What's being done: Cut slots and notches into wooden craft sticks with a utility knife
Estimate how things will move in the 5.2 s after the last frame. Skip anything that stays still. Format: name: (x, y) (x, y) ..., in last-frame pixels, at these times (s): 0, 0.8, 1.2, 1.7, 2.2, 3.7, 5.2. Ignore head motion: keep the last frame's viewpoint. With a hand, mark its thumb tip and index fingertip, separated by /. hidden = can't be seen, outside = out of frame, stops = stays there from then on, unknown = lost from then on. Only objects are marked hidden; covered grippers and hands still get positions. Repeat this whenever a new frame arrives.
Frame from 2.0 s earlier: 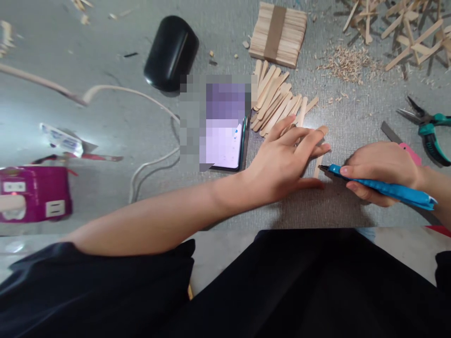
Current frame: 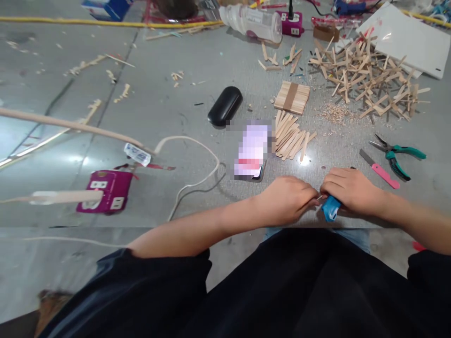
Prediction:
blue utility knife: (331, 207) (338, 210) (336, 205) (327, 177) (329, 182) (338, 190) (330, 173)
wooden craft stick: (319, 199) (319, 196) (318, 194) (304, 159) (309, 158) (309, 158) (314, 159)
left hand: (322, 205)/(309, 201) (303, 199)/(316, 200) (302, 201)/(317, 201) (278, 141)/(282, 133) (280, 141)/(282, 137) (314, 183)/(296, 187) (284, 154)/(285, 157)
right hand: (324, 196)/(326, 197) (324, 196)/(332, 200) (322, 196)/(331, 199) (325, 170)/(317, 162) (328, 175)/(322, 174) (326, 182)/(334, 185) (326, 169)/(328, 168)

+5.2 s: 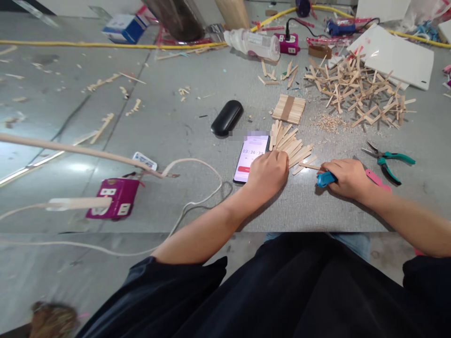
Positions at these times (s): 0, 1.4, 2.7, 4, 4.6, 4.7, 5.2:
blue utility knife: (326, 179) (374, 122) (343, 194) (330, 180) (319, 185) (316, 184) (373, 155)
left hand: (282, 161)/(283, 164) (298, 164)/(298, 164) (305, 183)/(305, 194) (287, 160)/(292, 154) (280, 162)/(288, 152) (277, 159)/(284, 147) (315, 188)/(319, 185)
right hand: (322, 175)/(324, 174) (369, 134)/(369, 132) (327, 188)/(330, 191) (332, 175)/(324, 172) (322, 179)/(310, 172) (320, 179)/(307, 170) (357, 151)/(353, 154)

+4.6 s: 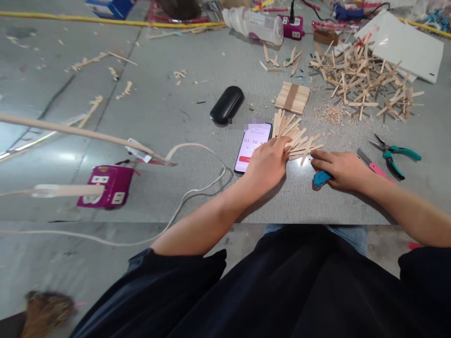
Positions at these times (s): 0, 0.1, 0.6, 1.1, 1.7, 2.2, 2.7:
blue utility knife: (321, 178) (319, 177) (380, 148) (380, 158) (365, 180) (366, 181) (354, 180)
wooden craft stick: hidden hidden (324, 183) (326, 176) (321, 178) (319, 179) (315, 180)
left hand: (282, 154)/(290, 143) (280, 150)/(287, 138) (318, 181)/(322, 178) (325, 221)/(323, 196) (322, 218)/(322, 191) (319, 227)/(330, 187) (317, 230)/(331, 186)
right hand: (324, 172)/(312, 165) (322, 172)/(309, 163) (363, 143)/(358, 146) (384, 158)/(353, 153) (339, 182)/(340, 182) (339, 181)/(338, 183) (327, 178)/(326, 176)

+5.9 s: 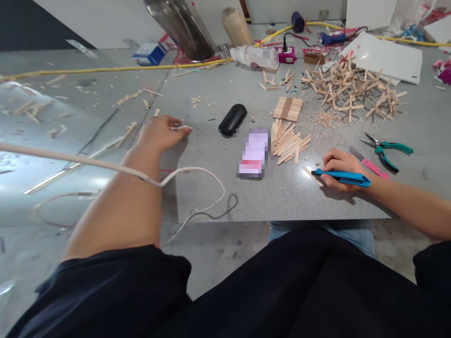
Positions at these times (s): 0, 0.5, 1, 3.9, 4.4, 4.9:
blue utility knife: (342, 177) (343, 176) (343, 175) (340, 181) (349, 170) (219, 127)
black earbud case: (233, 119) (233, 119) (233, 119) (233, 119) (233, 119) (223, 137)
white charging cable: (217, 178) (217, 178) (217, 178) (217, 178) (223, 213) (177, 246)
small white labelled device: (180, 129) (211, 138) (227, 139) hidden hidden hidden
left hand: (192, 130)/(185, 129) (208, 142)/(205, 131) (232, 125)/(216, 116) unknown
right hand: (324, 177)/(324, 175) (324, 178)/(324, 175) (324, 178)/(323, 174) (322, 183)/(320, 179) (327, 164)/(326, 164) (224, 136)/(222, 128)

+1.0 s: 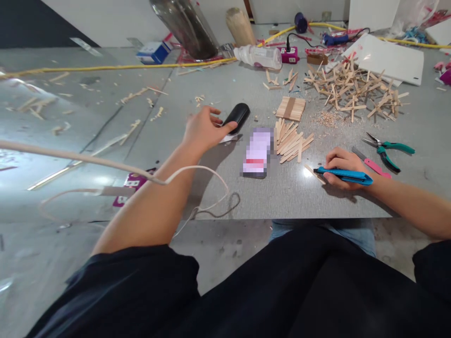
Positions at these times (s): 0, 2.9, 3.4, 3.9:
blue utility knife: (345, 175) (342, 180) (351, 169) (222, 126)
black earbud case: (236, 118) (236, 118) (236, 118) (227, 136)
white charging cable: (221, 177) (221, 177) (224, 211) (179, 244)
right hand: (326, 177)/(325, 173) (324, 182)/(322, 178) (329, 163)/(328, 164) (227, 135)/(225, 127)

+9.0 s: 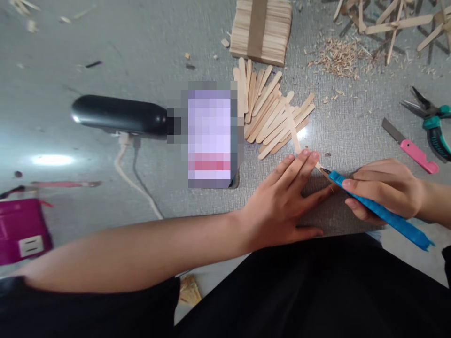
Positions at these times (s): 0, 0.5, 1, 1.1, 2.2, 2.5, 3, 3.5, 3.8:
blue utility knife: (379, 208) (384, 199) (380, 184) (379, 182) (377, 179) stops
black earbud case: (123, 116) (123, 116) (144, 117) (150, 114) (144, 110) (138, 116) stops
wooden craft stick: (322, 170) (321, 169) (330, 175) stops
left hand: (321, 232)/(335, 184) (323, 230)/(333, 197) (130, 120)/(156, 97) (142, 121)/(165, 98) (128, 123)/(131, 116) (84, 129)/(117, 129) (82, 124)/(101, 114) (72, 115)/(67, 94) (102, 122)/(101, 113)
right hand: (347, 197)/(342, 197) (351, 191)/(347, 191) (350, 184)/(346, 178) stops

